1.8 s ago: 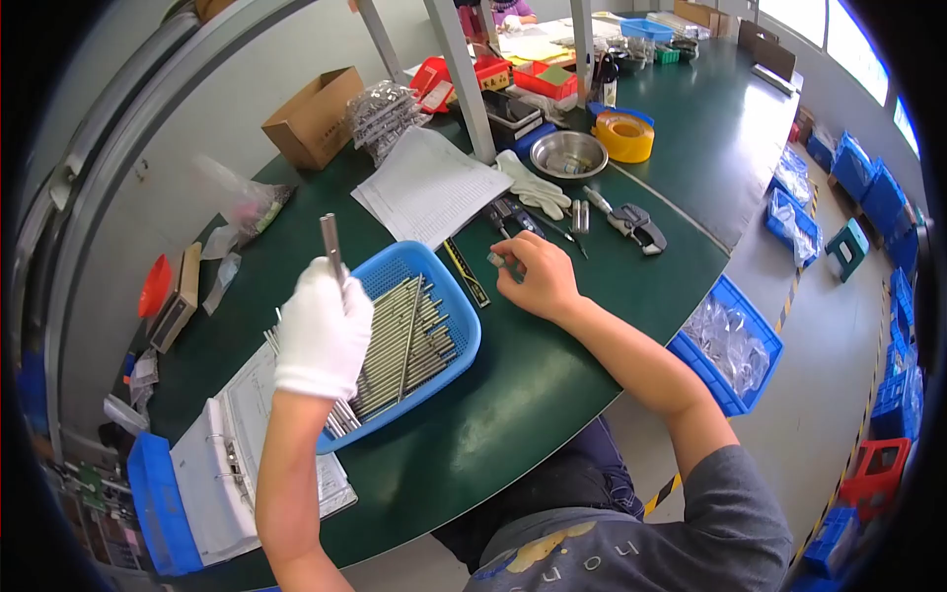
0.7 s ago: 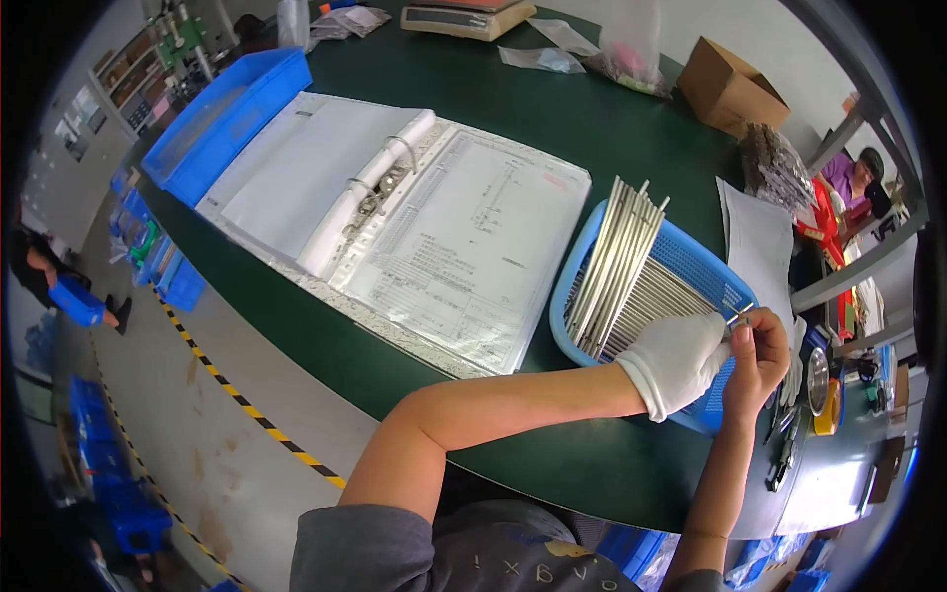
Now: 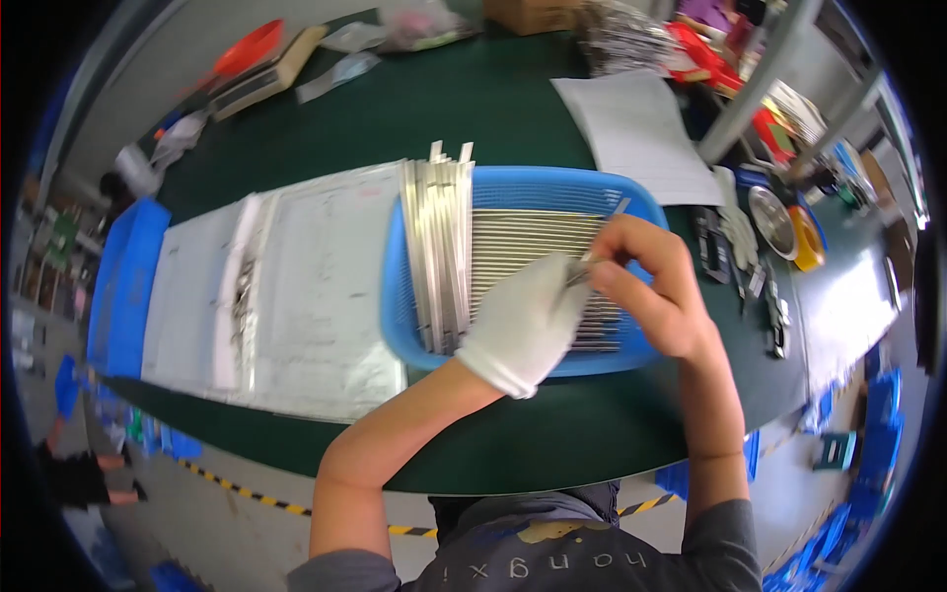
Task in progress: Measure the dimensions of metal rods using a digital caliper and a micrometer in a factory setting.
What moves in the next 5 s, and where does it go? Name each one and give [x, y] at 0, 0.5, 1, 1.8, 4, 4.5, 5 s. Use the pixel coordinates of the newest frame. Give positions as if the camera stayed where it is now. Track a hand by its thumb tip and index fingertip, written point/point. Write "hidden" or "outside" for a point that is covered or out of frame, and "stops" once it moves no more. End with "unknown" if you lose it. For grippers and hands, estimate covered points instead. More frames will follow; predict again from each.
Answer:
small metal gauge: [590, 263] [596, 264] [603, 249] [583, 249] hidden hidden hidden
left hand: [582, 284]/[575, 281] [597, 282]/[587, 284] [605, 272]/[588, 281] [589, 260]/[597, 293] [591, 293]/[580, 271] [591, 294]/[581, 274] [558, 282]/[561, 260]
right hand: [600, 275]/[608, 268] [597, 279]/[599, 264] [611, 254]/[601, 229] [572, 315]/[570, 232] unknown

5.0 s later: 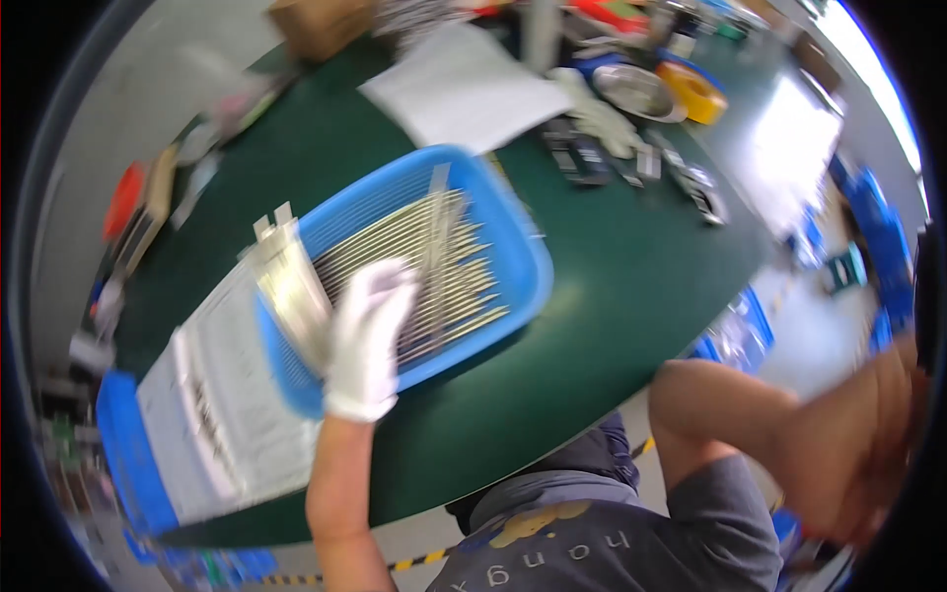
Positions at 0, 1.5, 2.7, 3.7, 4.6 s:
steel rod: hidden [381, 250] [386, 246] [395, 253] [337, 266]
left hand: [409, 288]/[409, 264] [381, 227]/[379, 243] [383, 216]/[384, 231] [408, 255]/[403, 261] [288, 244]/[314, 251]
right hand: [885, 462]/[893, 399] [623, 210]/[622, 204] [664, 196]/[675, 190] [674, 207]/[676, 201] [504, 272]/[483, 261]

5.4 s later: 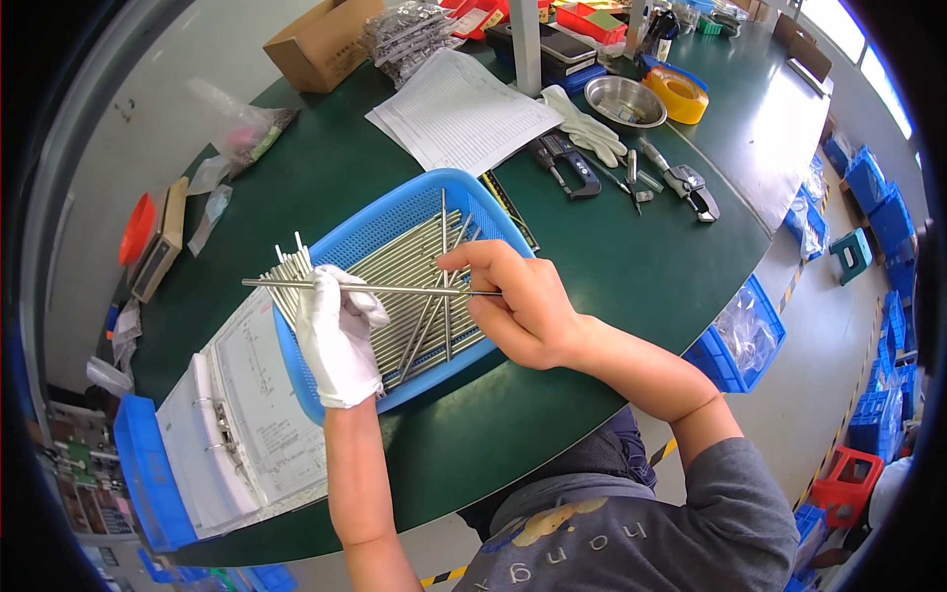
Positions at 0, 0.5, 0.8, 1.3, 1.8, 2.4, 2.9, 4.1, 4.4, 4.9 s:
digital caliper: [506, 206] [506, 206] [506, 206] [506, 206] [506, 206] [491, 190] [522, 148] [577, 326] [579, 344] [587, 321]
steel rod: [370, 289] [377, 313] [371, 319] [380, 336] [373, 341] [345, 345] [373, 333] [354, 473] [367, 475] [370, 468]
thin metal pin: [491, 293] [488, 299] [483, 302] [475, 308] hidden hidden [480, 265] [397, 421] [405, 419] [417, 417]
left hand: [316, 272]/[338, 278] [359, 283]/[415, 295] [363, 294]/[418, 299] [367, 294]/[425, 300] [362, 304]/[403, 304] [341, 313]/[369, 303] [376, 303]/[409, 292] [332, 462]/[353, 460] [351, 457]/[375, 458] [351, 455]/[372, 453]
right hand: [487, 292]/[459, 258] [477, 313]/[461, 234] [471, 317]/[466, 226] [480, 321]/[494, 208] [497, 315]/[516, 187] [497, 209]/[504, 198] [523, 159]/[534, 158] [582, 362]/[604, 306] [559, 393]/[615, 319] [581, 369]/[612, 308]

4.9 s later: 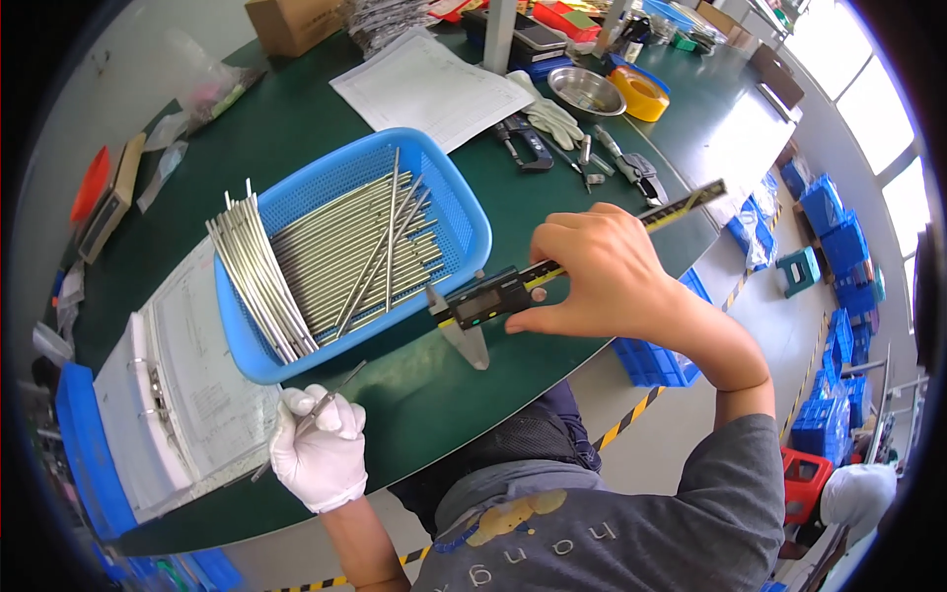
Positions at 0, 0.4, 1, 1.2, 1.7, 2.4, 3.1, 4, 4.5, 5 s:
digital caliper: [533, 278] [548, 312] [547, 312] [539, 300] [554, 393] [522, 341] [506, 348] [508, 356] [505, 358] [501, 358]
steel rod: [302, 428] [312, 423] [314, 427] [313, 430] [316, 426] [319, 429] [315, 435] stops
thin metal pin: [352, 373] [388, 351] [393, 354] [389, 363] [403, 354] [410, 375] [412, 387] [416, 396] stops
left hand: [282, 413]/[304, 410] [302, 392]/[332, 385] [314, 396]/[338, 390] [310, 401]/[334, 396] [325, 395]/[348, 393] [328, 400]/[355, 400] [328, 402]/[366, 407] [327, 411]/[368, 416] [327, 418]/[363, 421] [324, 419]/[359, 418]
right hand: [525, 327]/[558, 269] [570, 326]/[550, 265] [563, 322]/[627, 273] [555, 316]/[614, 269] [569, 373]/[608, 289] [563, 331]/[555, 256] [556, 330]/[535, 270] [555, 335]/[549, 280] [548, 337]/[562, 286] [549, 339]/[558, 291]

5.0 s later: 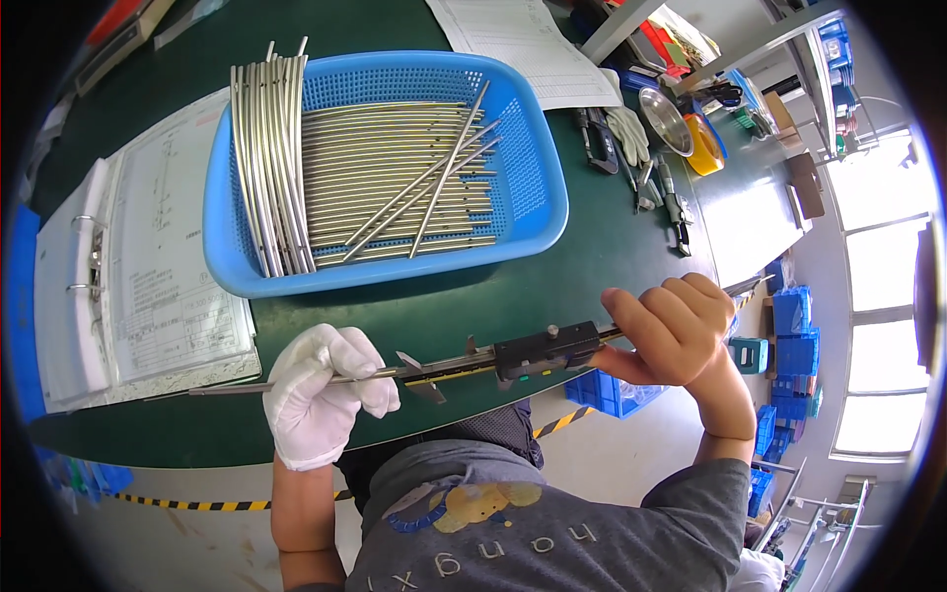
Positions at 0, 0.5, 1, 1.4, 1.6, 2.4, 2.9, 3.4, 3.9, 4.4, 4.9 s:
digital caliper: [555, 349] [552, 349] [550, 313] [403, 312] [409, 304] [445, 294] [527, 290] [528, 301] [519, 305] [519, 302] [501, 302]
steel rod: [300, 383] [303, 384] [279, 374] [367, 349] [391, 350] [345, 345] [286, 352] [279, 371] [267, 380] stops
thin metal pin: [438, 364] [437, 364] hidden hidden hidden [467, 357] [432, 360] [431, 372] [415, 371] [413, 365] [394, 364]
left hand: [312, 361]/[356, 370] [319, 347]/[352, 376] [307, 341]/[350, 353] [328, 321]/[359, 340] [336, 341]/[356, 339] [447, 348]/[441, 336] [408, 347]/[402, 342] [410, 361]/[405, 351] [386, 355]/[389, 356] [381, 342]/[384, 353] [349, 343]/[356, 349]
right hand: [593, 343]/[625, 300] [594, 342]/[623, 298] [579, 344]/[595, 290] [463, 359]/[467, 343] [468, 351]/[472, 344] [500, 370]/[493, 372] [570, 337]/[586, 275] [572, 342]/[588, 269] [567, 336]/[584, 264] [557, 337]/[583, 264] [538, 335]/[574, 291]

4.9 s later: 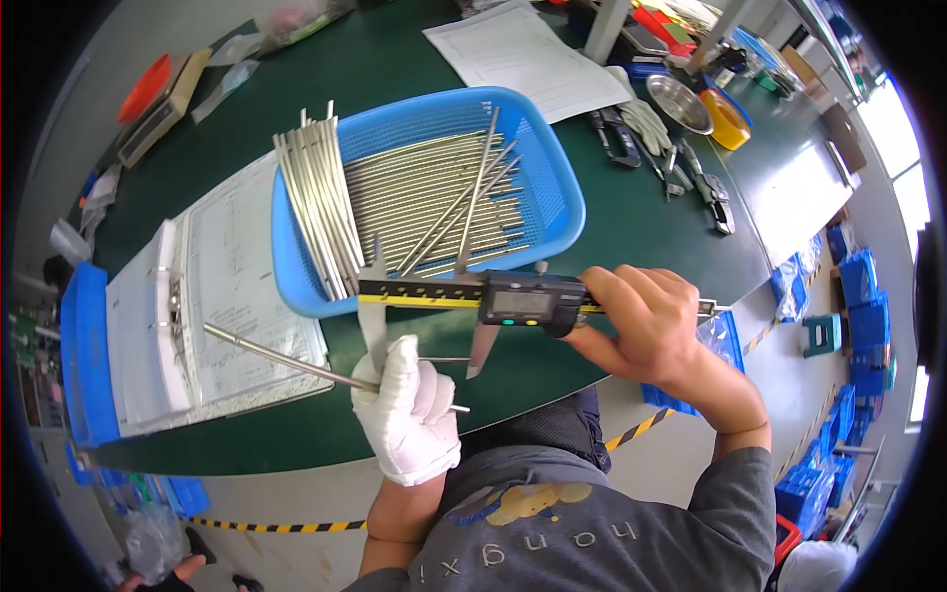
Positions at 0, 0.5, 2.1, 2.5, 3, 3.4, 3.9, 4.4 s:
digital caliper: [530, 300] [537, 291] [412, 218] [420, 215] [428, 212] [460, 155] [495, 168] [530, 185]
steel rod: [334, 376] [343, 364] [265, 317] [264, 320] [270, 317] [304, 290] [399, 262] [438, 335]
thin metal pin: [440, 360] [447, 346] [342, 293] [341, 298] [363, 281] [392, 245] hidden hidden
left hand: [401, 345]/[407, 349] [411, 337]/[417, 336] [286, 303]/[304, 263] [293, 307]/[306, 267] [327, 276]/[333, 287] [367, 265]/[374, 263] [409, 308]/[425, 307] [429, 358]/[434, 354]
right hand: [568, 327]/[593, 282] [576, 320]/[582, 254] [452, 245]/[468, 200] unknown

